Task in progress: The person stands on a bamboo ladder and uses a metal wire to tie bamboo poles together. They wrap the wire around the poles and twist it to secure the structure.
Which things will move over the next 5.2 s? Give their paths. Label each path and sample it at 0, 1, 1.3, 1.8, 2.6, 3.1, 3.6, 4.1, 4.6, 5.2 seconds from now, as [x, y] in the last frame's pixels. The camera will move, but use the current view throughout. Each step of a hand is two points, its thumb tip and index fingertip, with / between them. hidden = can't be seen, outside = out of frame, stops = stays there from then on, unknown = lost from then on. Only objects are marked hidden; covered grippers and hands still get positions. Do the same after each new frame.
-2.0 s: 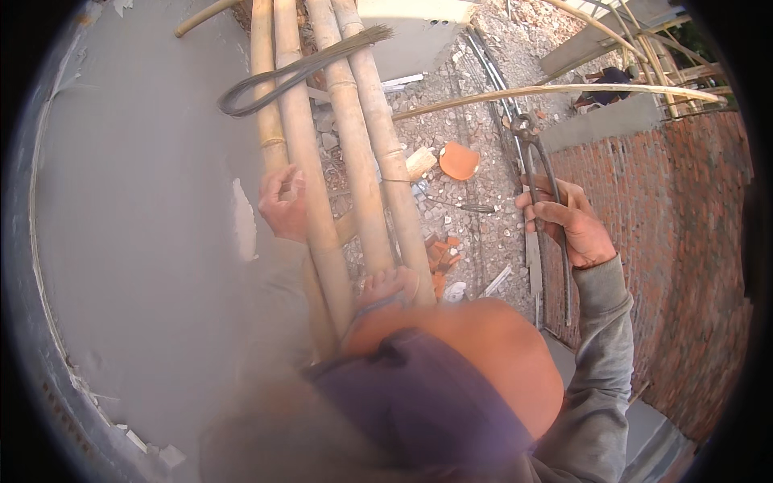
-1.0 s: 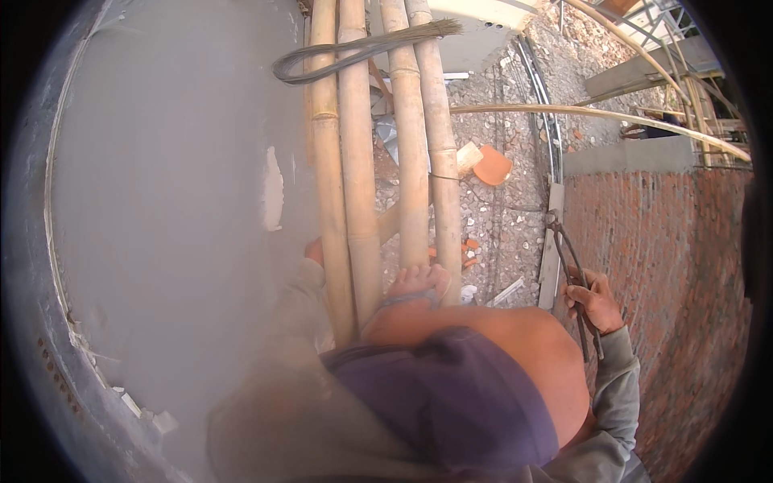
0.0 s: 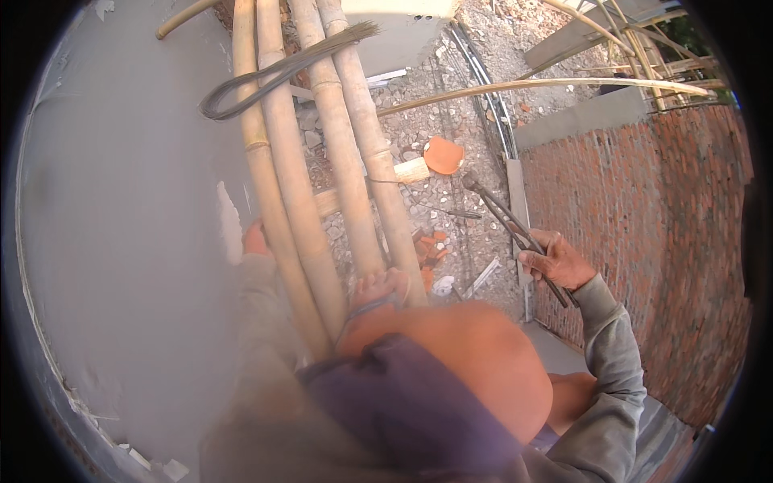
long metal pincers: [513, 229] [451, 183] [444, 190] [444, 220] [449, 218] [459, 203] [457, 197] [459, 199] [455, 177] [460, 187]
thin twisted tie wire: [420, 204] [412, 199] [408, 201] [398, 195] [386, 186] [389, 186] [390, 183] [392, 186] [395, 185] [397, 190]
left hand: [260, 215]/[269, 211] [272, 186]/[264, 195] [274, 184]/[265, 197] [280, 186]/[270, 202] [282, 185]/[273, 201] [283, 186]/[263, 200] [282, 184]/[271, 203] stops
right hand: [525, 255]/[515, 235] [488, 193]/[459, 179] [480, 201]/[472, 191] [457, 257]/[465, 217] [476, 243]/[502, 269] [509, 234]/[514, 222] [494, 225]/[517, 222] [515, 236]/[512, 209] [521, 169]/[518, 158] [526, 193]/[515, 154]

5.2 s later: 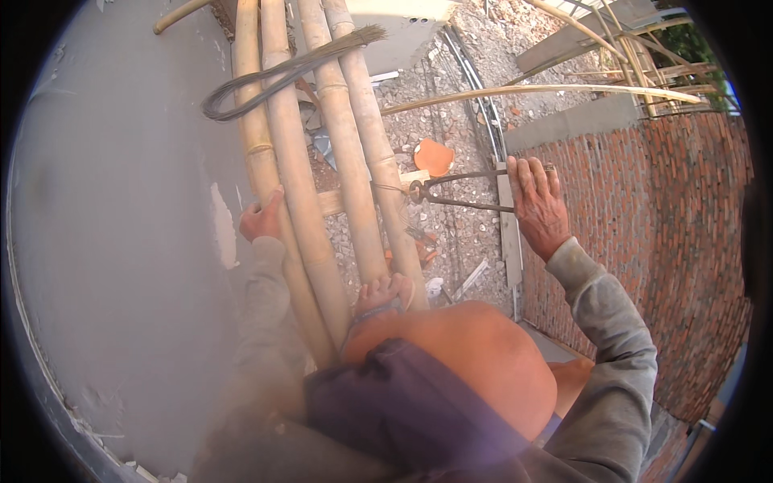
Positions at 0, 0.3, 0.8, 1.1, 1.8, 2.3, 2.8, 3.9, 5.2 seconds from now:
long metal pincers: [465, 191] [458, 190] [461, 202] [464, 209] [469, 207] [466, 194] [471, 192] [471, 194] [465, 192]
thin twisted tie wire: [407, 193] [401, 189] [407, 180] [406, 186] [408, 185] stops
right hand: [528, 197]/[519, 159] [527, 196]/[514, 157] [509, 221]/[522, 218] [502, 227]/[517, 242] [507, 224]/[512, 232] [511, 215]/[495, 191] [519, 217]/[503, 189] [500, 227]/[488, 219] [522, 209]/[497, 191]

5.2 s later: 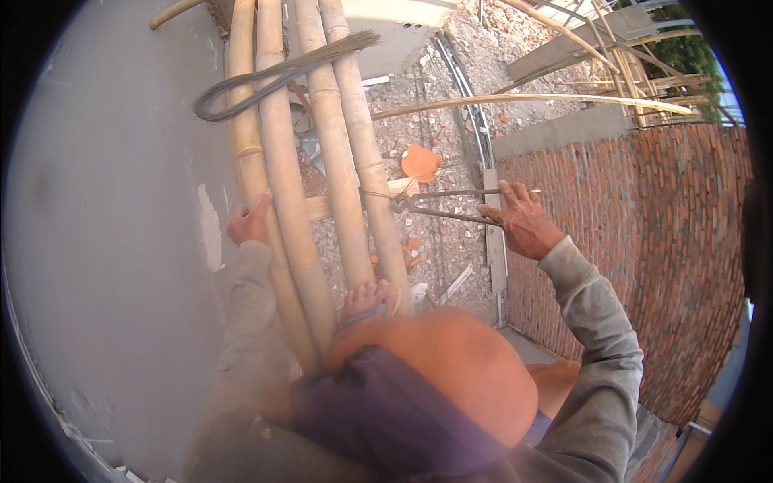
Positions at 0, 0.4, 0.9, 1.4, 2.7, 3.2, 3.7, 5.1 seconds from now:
long metal pincers: [453, 204] [451, 201] [451, 199] [451, 199] [437, 243] [447, 219] stops
left hand: [266, 194]/[255, 214] [267, 194]/[254, 214] [268, 194]/[254, 211] [268, 194]/[255, 212] [268, 194]/[255, 214] [267, 191]/[250, 209] [262, 185]/[244, 201] [263, 197]/[257, 201]
right hand: [509, 221]/[485, 204] [508, 216]/[485, 202] [511, 207]/[486, 193] [513, 207]/[481, 195] [459, 287]/[469, 286] [495, 246]/[502, 237] [469, 239]/[484, 261] [485, 237]/[499, 245]

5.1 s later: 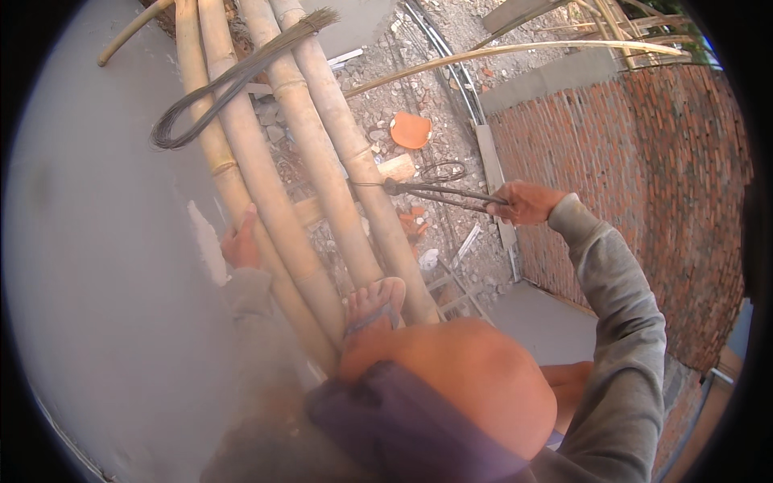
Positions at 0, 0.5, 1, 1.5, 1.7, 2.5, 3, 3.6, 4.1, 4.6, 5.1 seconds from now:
long metal pincers: [444, 196] [452, 213] [452, 195] [441, 225] [436, 233] [350, 224] [433, 233] [449, 179] [444, 177] [445, 182] [440, 179]
thin twisted tie wire: [405, 181] [402, 175] [393, 171] [397, 162] [397, 162] [397, 162] [397, 162] [397, 164] [394, 167] [396, 171] [389, 182]
left hand: [250, 208]/[245, 211] [252, 210]/[250, 220] [257, 203]/[246, 214] [253, 202]/[244, 207] [253, 203]/[244, 209] [252, 207]/[226, 218] [251, 205]/[236, 215] stops
right hand: [489, 210]/[504, 215] [482, 228]/[502, 246] [508, 230]/[497, 207] [496, 252]/[467, 238] [476, 275]/[455, 261] [411, 234]/[380, 214] [485, 247]/[459, 225] [510, 187]/[488, 147] [512, 177]/[495, 139] [501, 189]/[505, 182] [505, 183]/[496, 166]

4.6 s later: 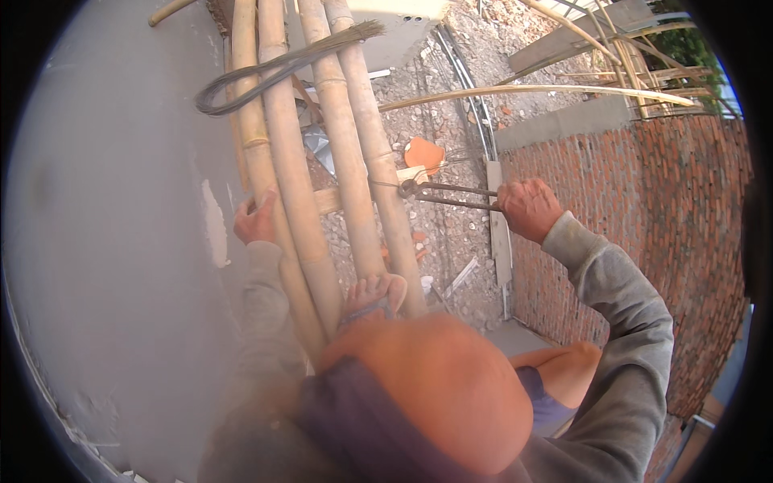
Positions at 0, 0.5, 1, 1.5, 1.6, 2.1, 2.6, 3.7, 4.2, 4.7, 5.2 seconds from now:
long metal pincers: [457, 196] [452, 191] [458, 186] [457, 202] [458, 205] [459, 197] [461, 204] [464, 217] [463, 212] [461, 217] [460, 209]
thin twisted tie wire: [413, 179] [405, 187] [414, 195] [413, 194] [413, 191] [406, 186] stops
right hand: [507, 208]/[512, 202] [511, 203]/[505, 185] [509, 197]/[518, 187] [502, 223]/[511, 211] [507, 235]/[511, 222] [498, 215]/[516, 209] [509, 235]/[511, 222] [507, 255]/[510, 252] [508, 249]/[514, 241] [490, 251]/[496, 243] [491, 241]/[503, 241]

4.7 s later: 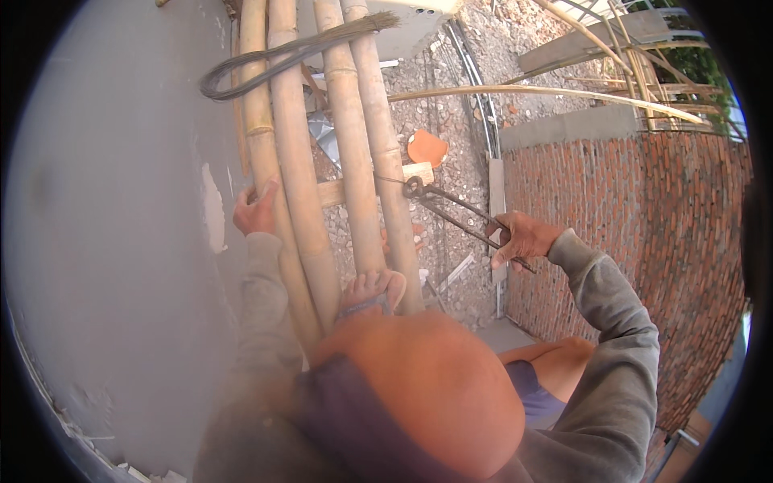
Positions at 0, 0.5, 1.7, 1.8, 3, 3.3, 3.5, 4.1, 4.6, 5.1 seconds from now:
long metal pincers: [465, 217] [464, 210] [457, 221] [459, 219] [462, 209] [463, 212] [464, 226] [460, 226] [457, 229] [433, 243]
thin twisted tie wire: [408, 182] [409, 182] [407, 188] [407, 187] [408, 183] [410, 183] [406, 185] [407, 185] [406, 183] [386, 167]
left hand: [275, 179]/[255, 187] [273, 179]/[257, 187] [272, 183]/[253, 191] [272, 182]/[253, 190] [273, 179]/[256, 188] [271, 179]/[255, 189] [272, 179]/[255, 188] [269, 181]/[254, 189] [271, 180]/[258, 187] [286, 187]/[244, 174]
right hand: [492, 254]/[498, 246] [494, 244]/[505, 245] [486, 260]/[493, 265] [487, 259]/[495, 262] [499, 243]/[509, 231] [500, 246]/[510, 233] [496, 264]/[502, 268] [495, 260]/[486, 273] [484, 270]/[485, 276] [477, 279]/[488, 281]

